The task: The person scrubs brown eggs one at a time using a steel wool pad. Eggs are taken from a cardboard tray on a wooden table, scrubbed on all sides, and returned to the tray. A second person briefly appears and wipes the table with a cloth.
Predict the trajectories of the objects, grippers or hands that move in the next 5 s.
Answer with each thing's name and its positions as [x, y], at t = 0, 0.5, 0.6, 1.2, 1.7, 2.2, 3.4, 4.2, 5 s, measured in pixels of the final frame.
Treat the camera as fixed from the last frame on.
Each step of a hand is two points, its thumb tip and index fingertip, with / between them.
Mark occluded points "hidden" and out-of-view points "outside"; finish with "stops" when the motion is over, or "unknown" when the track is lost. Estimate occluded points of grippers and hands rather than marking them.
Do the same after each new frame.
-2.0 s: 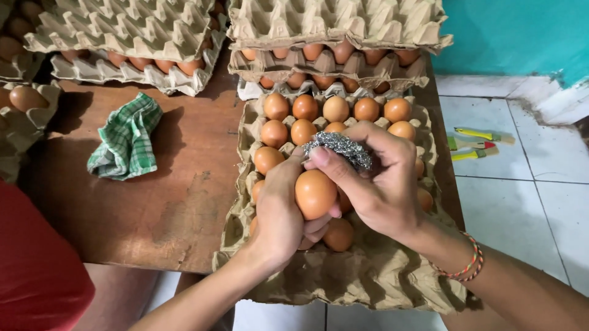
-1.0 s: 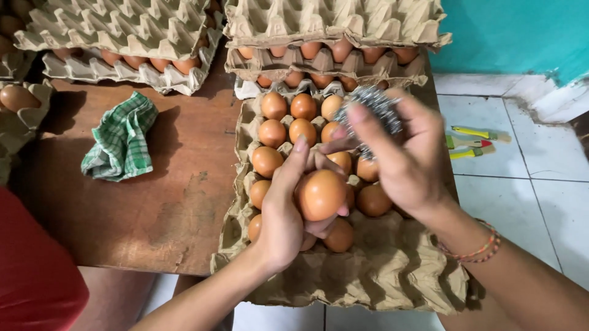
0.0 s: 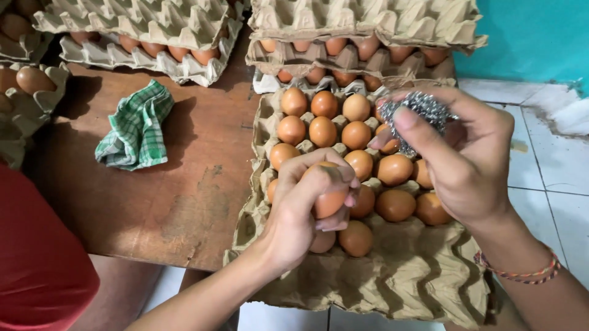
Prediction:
brown egg: [328, 190] [322, 195] [322, 194] [323, 199] [326, 205] [324, 204] [326, 207] [326, 208] [327, 212]
steel wool pad: [417, 120] [378, 168] [377, 172] [376, 173] [378, 179] [378, 180] [379, 185] [378, 185] [379, 189]
left hand: [343, 176]/[347, 190] [311, 167]/[348, 189] [310, 165]/[349, 186] [312, 175]/[340, 196] [321, 178]/[333, 206] [312, 179]/[329, 215] [318, 181]/[324, 212] [319, 181]/[338, 211] [323, 189]/[339, 214]
right hand: [402, 114]/[398, 98] [366, 194]/[342, 144] [357, 202]/[333, 157] [350, 206]/[333, 174] [348, 213]/[334, 183] [349, 213]/[332, 179] [349, 216]/[331, 180] [348, 216]/[331, 179] [352, 222]/[332, 186]

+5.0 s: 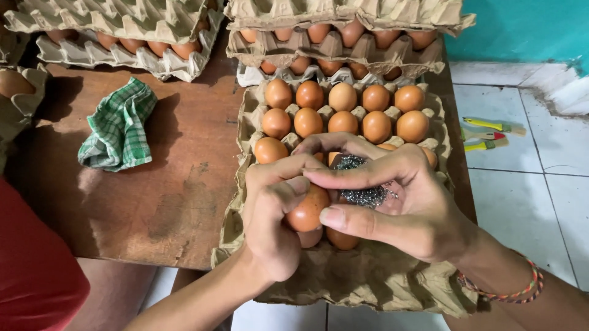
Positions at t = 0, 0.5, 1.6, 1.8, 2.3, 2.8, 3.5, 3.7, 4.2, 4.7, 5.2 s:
brown egg: [306, 208] [308, 207] [310, 202] [305, 179] [312, 168] [312, 183] [315, 198] [320, 197] [308, 192] [297, 188] [327, 203]
steel wool pad: [359, 182] [358, 185] [360, 179] [369, 145] [313, 197] [333, 155] [332, 174] [337, 167] [324, 196] [333, 177] [331, 161]
left hand: [300, 184]/[320, 209] [300, 188]/[321, 210] [301, 175]/[327, 197] [291, 154]/[333, 174] [291, 140]/[324, 144] [288, 151]/[306, 182] [291, 159]/[328, 185] [294, 157]/[325, 180] [289, 160]/[307, 191] [283, 158]/[306, 175] [304, 182]/[313, 162]
right hand: [332, 217]/[311, 180] [331, 218]/[310, 183] [332, 208]/[312, 170] [378, 169]/[353, 93] [326, 207]/[322, 177] [330, 167]/[355, 180] [325, 201]/[355, 193] [334, 187]/[349, 191] [317, 204]/[359, 199] [326, 188]/[336, 192] [325, 179]/[332, 181]

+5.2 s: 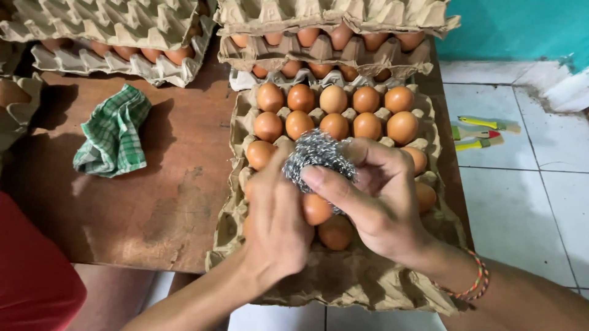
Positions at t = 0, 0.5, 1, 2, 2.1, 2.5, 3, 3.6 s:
brown egg: [316, 205] [318, 207] [292, 195] [298, 198] [283, 183] [327, 209] [312, 171] [307, 175]
steel wool pad: [318, 164] [313, 166] [318, 180] [313, 176] [312, 193] [331, 145] [374, 100] [315, 214]
left hand: [292, 185]/[302, 165] [293, 164]/[327, 181] [279, 163]/[306, 182] [283, 158]/[302, 171] [267, 151]/[292, 171] [318, 182]/[331, 181] [291, 130]/[331, 148] [291, 158]/[317, 149]
right hand: [312, 182]/[320, 183] [314, 185]/[334, 189] [319, 199]/[336, 191] [314, 202]/[329, 187] [311, 211]/[330, 188] [333, 155]/[342, 155] [377, 113]/[364, 108] [317, 201]/[324, 190]

